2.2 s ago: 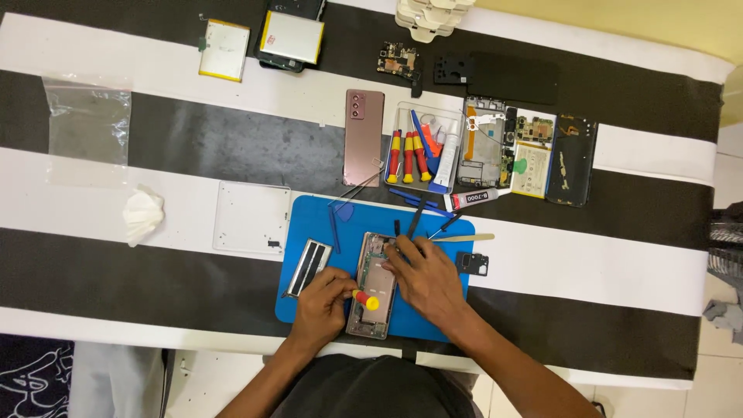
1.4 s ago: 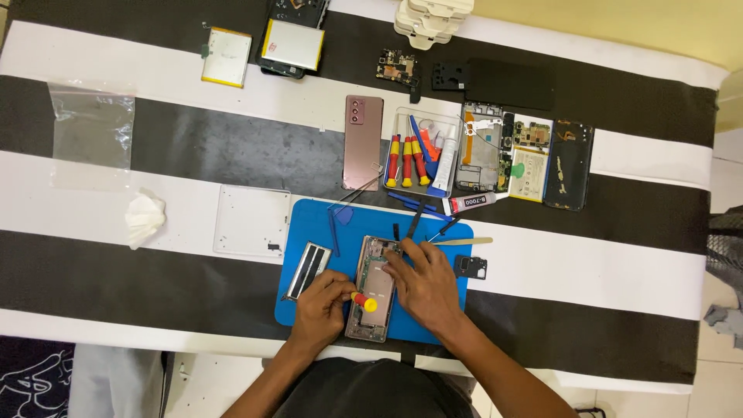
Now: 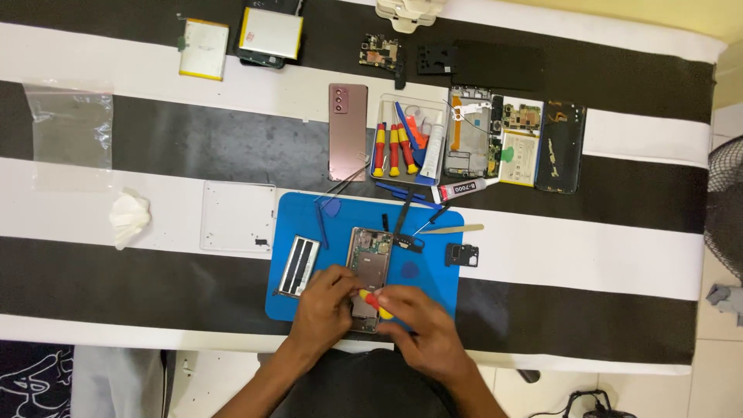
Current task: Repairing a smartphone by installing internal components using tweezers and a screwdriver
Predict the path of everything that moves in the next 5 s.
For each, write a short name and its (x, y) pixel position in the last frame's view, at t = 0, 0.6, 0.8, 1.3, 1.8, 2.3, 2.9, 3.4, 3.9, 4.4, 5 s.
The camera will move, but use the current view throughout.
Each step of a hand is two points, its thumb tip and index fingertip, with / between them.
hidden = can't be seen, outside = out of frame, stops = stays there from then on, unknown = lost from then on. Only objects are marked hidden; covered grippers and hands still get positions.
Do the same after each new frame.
red and yellow screwdriver: (374, 303) (424, 295) (423, 299) (415, 296) (414, 298) (414, 297) (410, 302) (413, 288) (429, 237) (411, 224) (411, 223)
left hand: (343, 294)/(364, 286) (360, 281)/(358, 262) (357, 279)/(353, 257) (358, 280)/(353, 264) (356, 280)/(353, 263) (357, 279)/(352, 263) (357, 279)/(352, 264) (351, 281)/(349, 246) (354, 259)/(359, 242) (358, 258)/(362, 243) (343, 244)/(351, 230)
right hand: (385, 322)/(383, 296) (429, 306)/(461, 287) (429, 308)/(460, 290) (420, 304)/(450, 284) (418, 306)/(444, 288) (418, 304)/(444, 289) (410, 309)/(437, 296) (417, 297)/(446, 276) (428, 243)/(462, 218) (412, 227)/(434, 203) (412, 227)/(436, 204)

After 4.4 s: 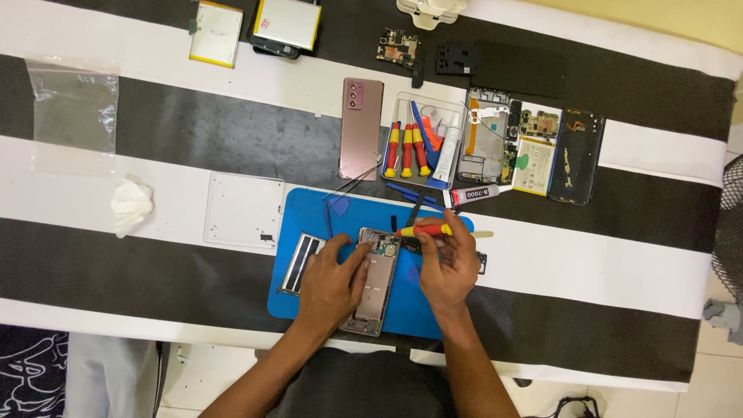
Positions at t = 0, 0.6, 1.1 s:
left hand: (365, 261)/(369, 245) (350, 245)/(358, 231) (367, 236)/(368, 225)

